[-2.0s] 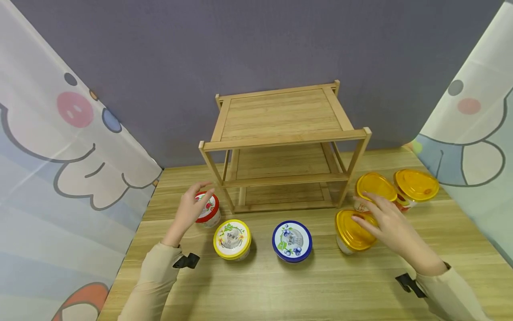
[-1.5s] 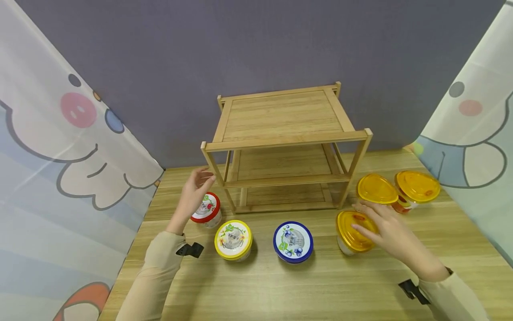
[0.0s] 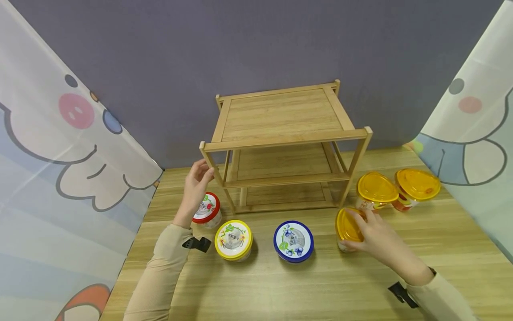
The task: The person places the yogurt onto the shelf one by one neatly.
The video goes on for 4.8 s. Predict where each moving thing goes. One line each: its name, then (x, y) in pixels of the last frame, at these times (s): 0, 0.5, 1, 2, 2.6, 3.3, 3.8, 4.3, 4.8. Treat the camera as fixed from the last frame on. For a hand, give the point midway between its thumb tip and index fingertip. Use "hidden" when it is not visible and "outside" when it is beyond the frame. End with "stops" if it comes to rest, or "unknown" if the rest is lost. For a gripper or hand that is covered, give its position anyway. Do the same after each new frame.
peach yogurt cup with orange lid: (350, 231) (349, 230) (349, 228) (354, 229) (355, 230) (353, 228) (353, 217) (353, 201) (349, 181)
right hand: (348, 231) (348, 228) (345, 225) (364, 238) (361, 240) (359, 238) (359, 225) (360, 207) (354, 186)

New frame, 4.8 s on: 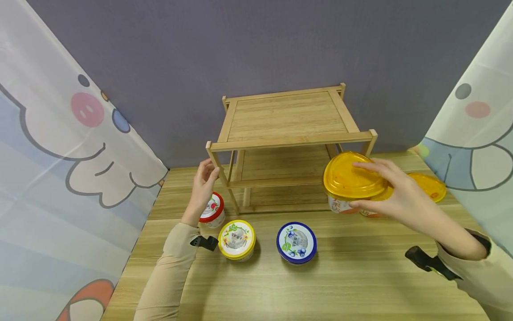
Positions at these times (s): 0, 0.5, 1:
peach yogurt cup with orange lid: (353, 182) (339, 160) (315, 134)
right hand: (357, 187) (344, 160) (319, 130)

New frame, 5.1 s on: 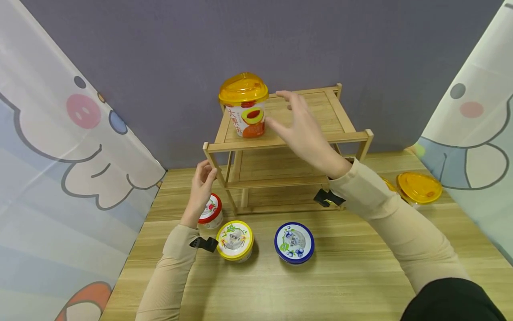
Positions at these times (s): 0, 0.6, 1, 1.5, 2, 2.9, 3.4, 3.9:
right hand: (271, 102) (285, 129) (296, 149) (310, 165) (332, 178) (373, 183) (379, 184) (376, 187)

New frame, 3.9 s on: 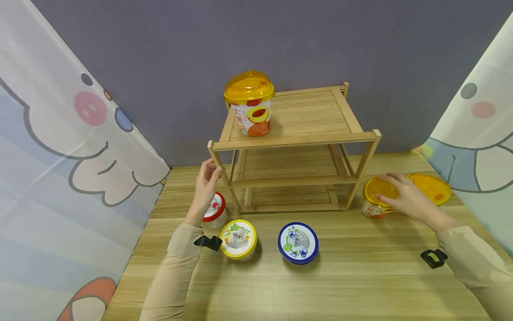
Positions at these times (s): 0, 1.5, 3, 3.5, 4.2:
peach yogurt cup with orange lid: (381, 196) (381, 197) (380, 196) (387, 192) (401, 174)
right hand: (382, 188) (385, 193) (384, 198) (392, 192) (407, 170)

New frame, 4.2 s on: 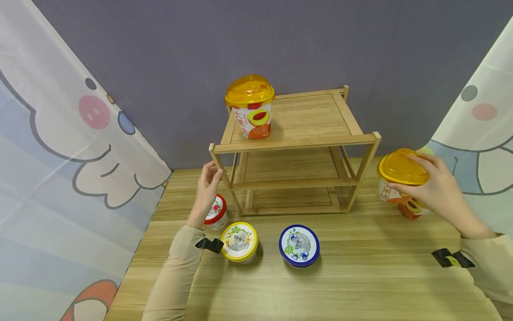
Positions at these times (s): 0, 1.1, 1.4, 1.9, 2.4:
peach yogurt cup with orange lid: (402, 176) (427, 139) (430, 127) (425, 108) (407, 94)
right hand: (408, 172) (435, 127) (440, 116) (435, 92) (415, 76)

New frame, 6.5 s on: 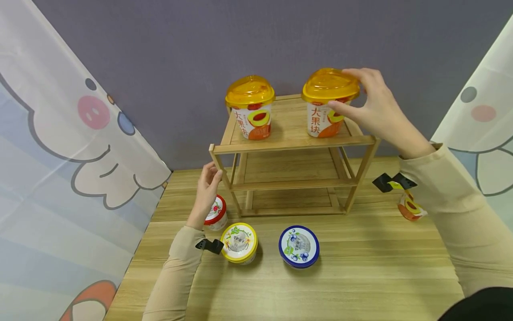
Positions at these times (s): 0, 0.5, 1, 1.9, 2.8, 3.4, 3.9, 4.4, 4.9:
right hand: (341, 83) (360, 91) (375, 109) (399, 143) (417, 169) (428, 176) (432, 180) (427, 185) (428, 192)

